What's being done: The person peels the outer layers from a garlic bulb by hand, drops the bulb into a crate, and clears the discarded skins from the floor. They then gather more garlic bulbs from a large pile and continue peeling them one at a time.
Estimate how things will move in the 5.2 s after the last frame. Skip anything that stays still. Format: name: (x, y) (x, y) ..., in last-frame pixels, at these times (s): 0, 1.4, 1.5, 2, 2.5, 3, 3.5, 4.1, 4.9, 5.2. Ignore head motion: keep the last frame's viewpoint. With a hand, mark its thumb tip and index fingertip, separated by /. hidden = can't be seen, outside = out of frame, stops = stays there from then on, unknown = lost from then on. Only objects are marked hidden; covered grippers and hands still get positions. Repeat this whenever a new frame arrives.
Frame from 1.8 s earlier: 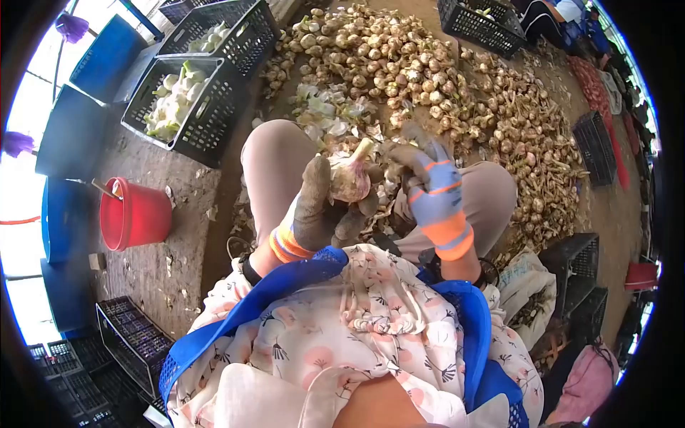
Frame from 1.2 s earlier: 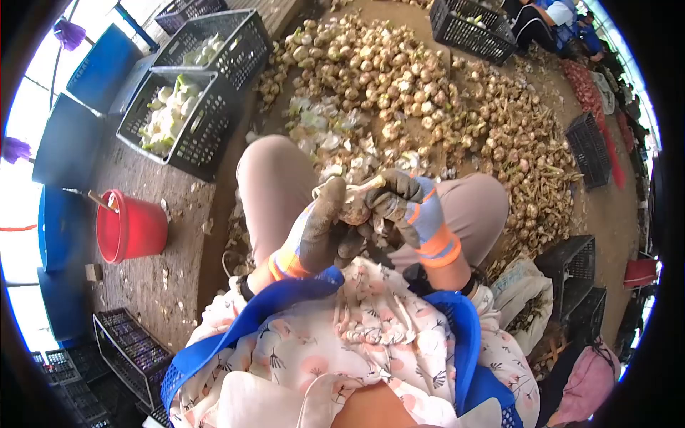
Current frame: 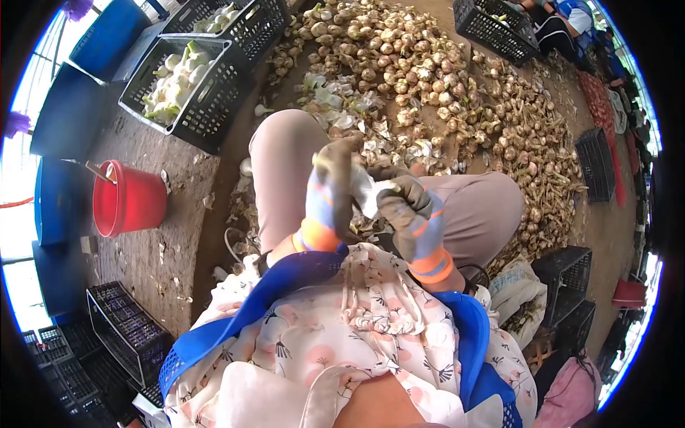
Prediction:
garlic bulb: (359, 184) (338, 171) (333, 157) (297, 113) (185, 92) hidden hidden hidden hidden hidden
bunch of garlic skins: (342, 110) (342, 110) (342, 110) (342, 110) (342, 110) (342, 110) (342, 110) (339, 120) (362, 142) (368, 157)
left hand: (342, 144)/(360, 145) (315, 127)/(347, 128) (309, 126)/(339, 121) (262, 82)/(291, 57) (178, 76)/(176, 68) (190, 62)/(183, 62) unknown
right hand: (401, 192)/(389, 180) (395, 167)/(382, 159) (421, 149)/(397, 143) (382, 104)/(370, 103) (366, 113)/(366, 94) (357, 111)/(357, 101) unknown

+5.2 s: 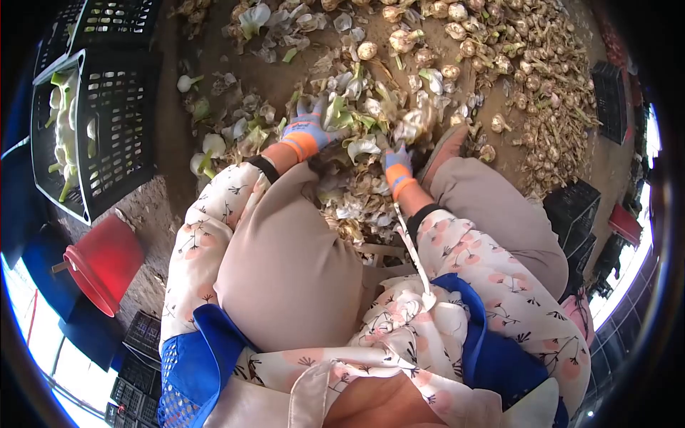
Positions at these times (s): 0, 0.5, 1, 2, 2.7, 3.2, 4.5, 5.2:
bunch of garlic skins: (359, 118) (376, 108) (603, 284) (506, 341) hidden hidden hidden hidden
bunch of garlic skins: hidden hidden hidden hidden hidden (356, 124) (356, 124) (358, 110)
left hand: (348, 135)/(321, 95) (334, 124)/(329, 104) (616, 261)/(601, 241) (507, 307)/(514, 297) (502, 360)/(512, 344) (470, 113)/(427, 82) (245, 112)/(217, 110) (323, 64)/(278, 54)
right hand: (383, 149)/(402, 140) (365, 131)/(351, 124) (587, 266)/(597, 246) (477, 333)/(488, 330) (470, 345)/(479, 335) (498, 145)/(493, 133) (330, 229)/(323, 223) (383, 80)/(399, 75)

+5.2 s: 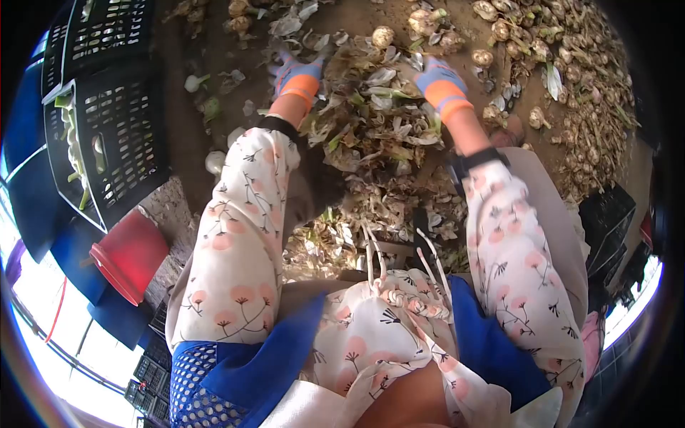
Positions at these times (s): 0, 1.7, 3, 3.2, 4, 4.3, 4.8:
white woven sack: (505, 375) (505, 375) (486, 366) (487, 374) hidden hidden hidden
left hand: (330, 54)/(281, 46) (608, 261)/(607, 220) (494, 359)/(501, 347) (500, 366)/(508, 356) unknown
right hand: (401, 69)/(421, 62) (613, 344)/(621, 303) (468, 339)/(483, 337) (470, 344)/(481, 344) unknown

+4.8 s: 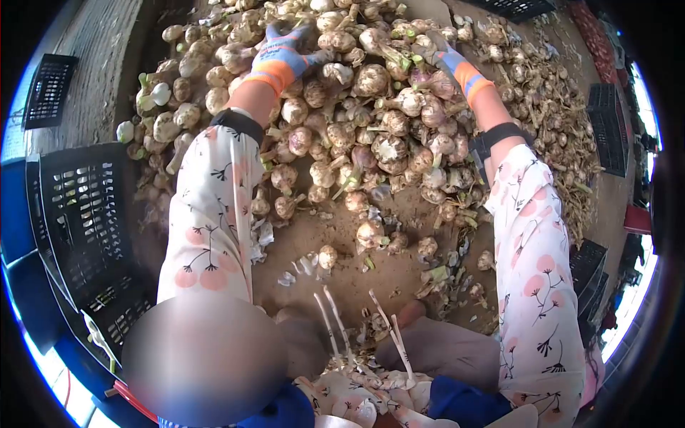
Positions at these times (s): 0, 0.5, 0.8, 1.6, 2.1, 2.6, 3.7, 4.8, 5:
heap of unpeeled garlic bulbs: (359, 107) (323, 171) (306, 181) (320, 212) (312, 216) stops
garlic bulb: hidden hidden hidden hidden hidden (374, 337) outside outside outside
left hand: (325, 54)/(303, 26) (303, 187)/(301, 158) (251, 119)/(225, 87) (244, 234)/(238, 216) (311, 159)/(311, 137) (291, 287)/(276, 255) outside outside outside
right hand: (425, 51)/(427, 39) (357, 169)/(357, 129) (355, 96)/(372, 61) (408, 218)/(402, 197) (354, 171)/(350, 151) (405, 344)/(379, 297) outside outside outside

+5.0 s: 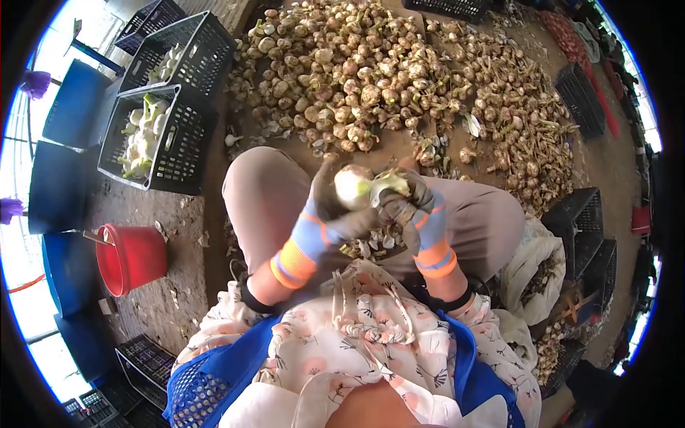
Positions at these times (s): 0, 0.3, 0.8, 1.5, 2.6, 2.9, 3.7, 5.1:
garlic bulb: (352, 185) (338, 196) (358, 222) (351, 205) (353, 192) (351, 196) (356, 211) (362, 188)
left hand: (365, 190)/(362, 169) (300, 155)/(357, 166) (354, 198)/(376, 170) (358, 186)/(354, 183) (326, 157)/(359, 160) (327, 160)/(355, 170) (335, 186)/(369, 177) (364, 170)/(373, 154)
right hand: (389, 200)/(384, 186) (417, 185)/(400, 177) (380, 213)/(372, 205) (374, 214)/(374, 199) (395, 186)/(383, 186) (385, 193)/(376, 188) (393, 203)/(379, 198) (394, 205)/(392, 183)

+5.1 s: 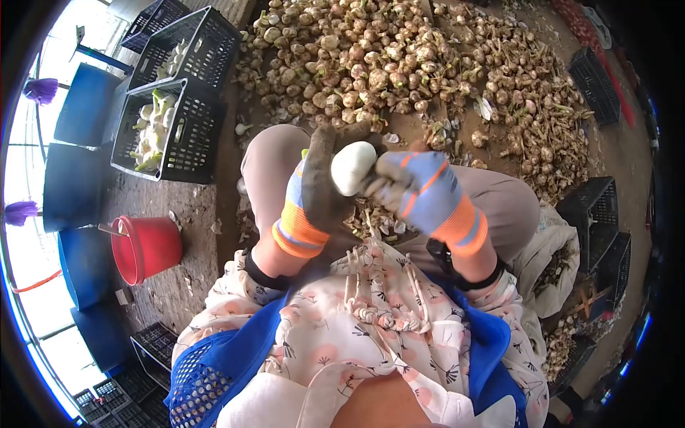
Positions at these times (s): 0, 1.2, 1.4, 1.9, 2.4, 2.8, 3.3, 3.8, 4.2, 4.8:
garlic bulb: hidden hidden hidden hidden hidden hidden (324, 80) (262, 51) (244, 150) (298, 154)
left hand: (352, 149)/(366, 134) (115, 121)/(132, 104) (145, 112)/(161, 102) (329, 179)/(328, 187) (291, 178)/(287, 190) (295, 158)/(290, 165) (308, 90)/(311, 96) (271, 76)/(243, 12) (240, 168)/(241, 112) (272, 145)/(309, 145)
right hand: (388, 185)/(387, 163) (467, 242)/(467, 239) (449, 239)/(448, 238) (477, 236)/(476, 236) (491, 215)/(490, 217) (452, 123)/(451, 121) (326, 77)/(326, 71) (275, 23)/(274, 34) (279, 155)/(276, 136) (349, 161)/(336, 146)

